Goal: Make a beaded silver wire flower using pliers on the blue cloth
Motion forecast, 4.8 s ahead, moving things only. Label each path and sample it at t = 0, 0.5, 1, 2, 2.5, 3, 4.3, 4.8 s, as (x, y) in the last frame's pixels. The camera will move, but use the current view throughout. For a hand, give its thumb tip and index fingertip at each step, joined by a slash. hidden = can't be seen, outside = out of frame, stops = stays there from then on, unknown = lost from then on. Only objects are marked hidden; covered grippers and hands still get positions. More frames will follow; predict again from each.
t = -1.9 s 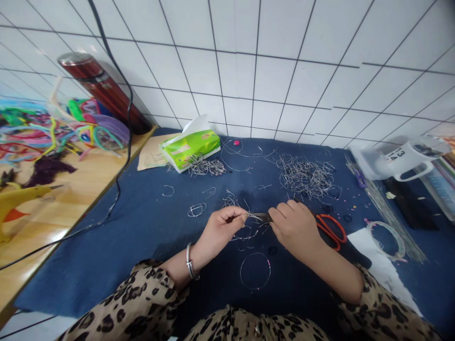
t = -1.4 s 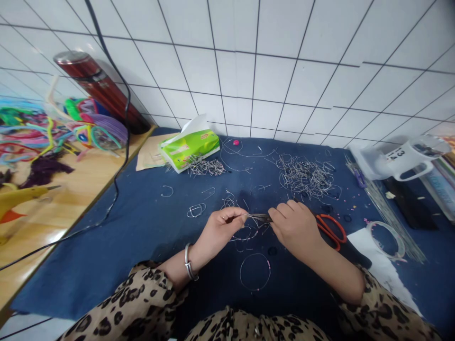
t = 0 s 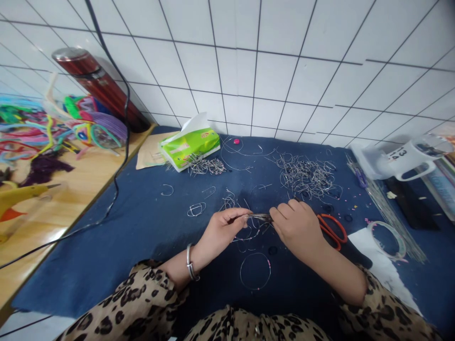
left hand: (248, 217)/(252, 213) (249, 217)/(251, 215) (249, 217)/(250, 217) (249, 219)/(250, 216) (243, 215)/(239, 208) (243, 219)/(250, 212) (243, 217)/(247, 214) (242, 215)/(245, 212)
right hand: (278, 217)/(273, 214) (265, 222)/(272, 226) (261, 223)/(271, 230) (267, 220)/(271, 223) (264, 222)/(274, 228) (265, 219)/(270, 224) (265, 226)/(272, 229) (270, 214)/(267, 208)

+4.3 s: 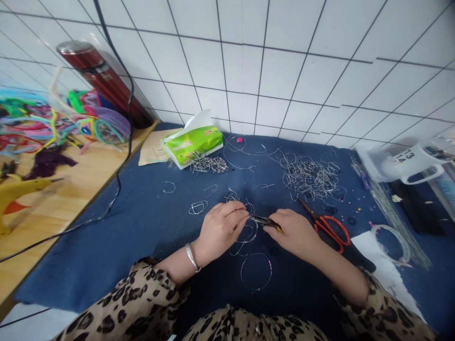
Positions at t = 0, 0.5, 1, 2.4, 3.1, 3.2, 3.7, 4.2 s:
left hand: (246, 217)/(250, 214) (244, 215)/(248, 212) (241, 209)/(244, 208) (247, 219)/(253, 220) (247, 216)/(253, 217) (247, 215)/(253, 216) (246, 212)/(250, 215) (249, 216)/(251, 222)
right hand: (267, 227)/(274, 230) (273, 215)/(269, 208) (272, 214)/(268, 209) (266, 215)/(264, 214) (269, 214)/(266, 211) (270, 214)/(267, 211) (271, 215)/(268, 214) (267, 219)/(264, 218)

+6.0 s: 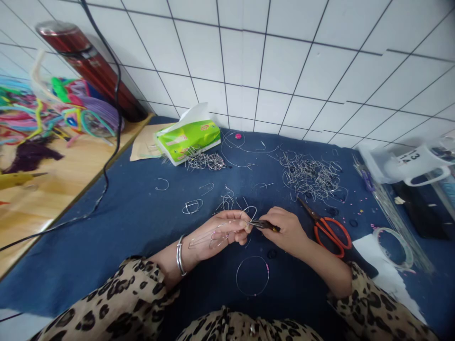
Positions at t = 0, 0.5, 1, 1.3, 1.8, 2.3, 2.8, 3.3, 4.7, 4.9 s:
dark metal pliers: (264, 224) (264, 224) (265, 221) (265, 219) (264, 219) (266, 216) (262, 218) (267, 216) (266, 218) (269, 216)
beaded silver wire flower: (225, 232) (225, 231) (224, 227) (227, 228) (235, 235) (241, 236) (241, 239) (246, 231) (248, 242) (247, 245)
left hand: (248, 225)/(249, 228) (246, 222)/(247, 225) (246, 216)/(249, 218) (249, 220)/(249, 222) (246, 214)/(248, 216) (241, 215)/(249, 214) (243, 219)/(250, 219) (244, 217)/(242, 193) (251, 224)/(252, 229) (250, 225)/(253, 228)
right hand: (262, 227)/(257, 225) (262, 227)/(258, 226) (263, 223)/(261, 224) (263, 222)/(261, 223) (264, 221)/(263, 222) (269, 216)/(265, 216) (268, 218)/(264, 217) (266, 218)/(264, 217) (265, 219)/(261, 218) (266, 220)/(265, 220)

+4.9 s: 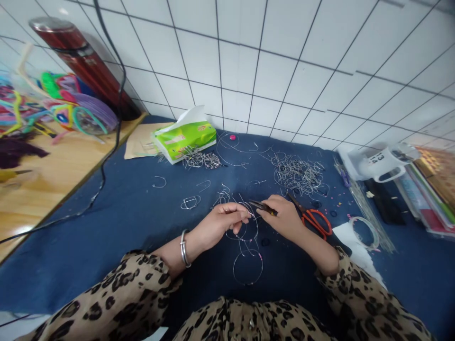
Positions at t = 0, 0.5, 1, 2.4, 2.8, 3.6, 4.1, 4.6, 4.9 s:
dark metal pliers: (263, 207) (274, 241) (285, 240) (266, 234) (266, 235) (271, 236) stops
beaded silver wire flower: (245, 230) (248, 260) (253, 266) (255, 239) (255, 238) (260, 240) (260, 244) (257, 247) (255, 247)
left hand: (247, 213)/(250, 216) (252, 238)/(256, 237) (258, 243)/(261, 243) (254, 228)/(256, 228) (253, 229)/(255, 228) (255, 234)/(257, 235) (255, 235)/(256, 239) stops
right hand: (260, 210)/(259, 211) (264, 247)/(261, 240) (271, 246)/(267, 245) (268, 241)/(272, 237) (269, 242)/(272, 235) (280, 240)/(279, 231) (285, 240)/(279, 232) (287, 236)/(278, 230) (285, 232)/(277, 227)

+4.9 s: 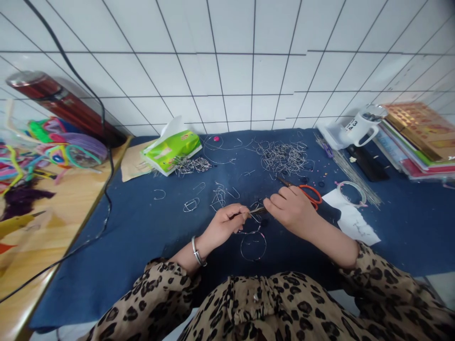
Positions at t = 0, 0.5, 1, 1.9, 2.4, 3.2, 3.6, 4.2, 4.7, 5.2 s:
dark metal pliers: (261, 210) (260, 209) (262, 210) (262, 212) (265, 214) (262, 210) (262, 210) (272, 205) (272, 201) (267, 208)
left hand: (248, 215)/(249, 220) (247, 215)/(249, 219) (248, 215)/(250, 219) (248, 215)/(251, 219) (249, 215)/(250, 220) (248, 215)/(250, 219) (249, 215)/(250, 219) (247, 209)/(250, 212) (244, 206)/(247, 208) (243, 207)/(247, 208)
right hand: (272, 205)/(266, 203) (271, 204)/(266, 203) (271, 205)/(267, 203) (267, 212)/(269, 210) (265, 219)/(266, 218) (268, 210)/(266, 207) (269, 211)/(267, 208) (269, 209)/(269, 207) (271, 207)/(275, 208) (262, 215)/(262, 212)

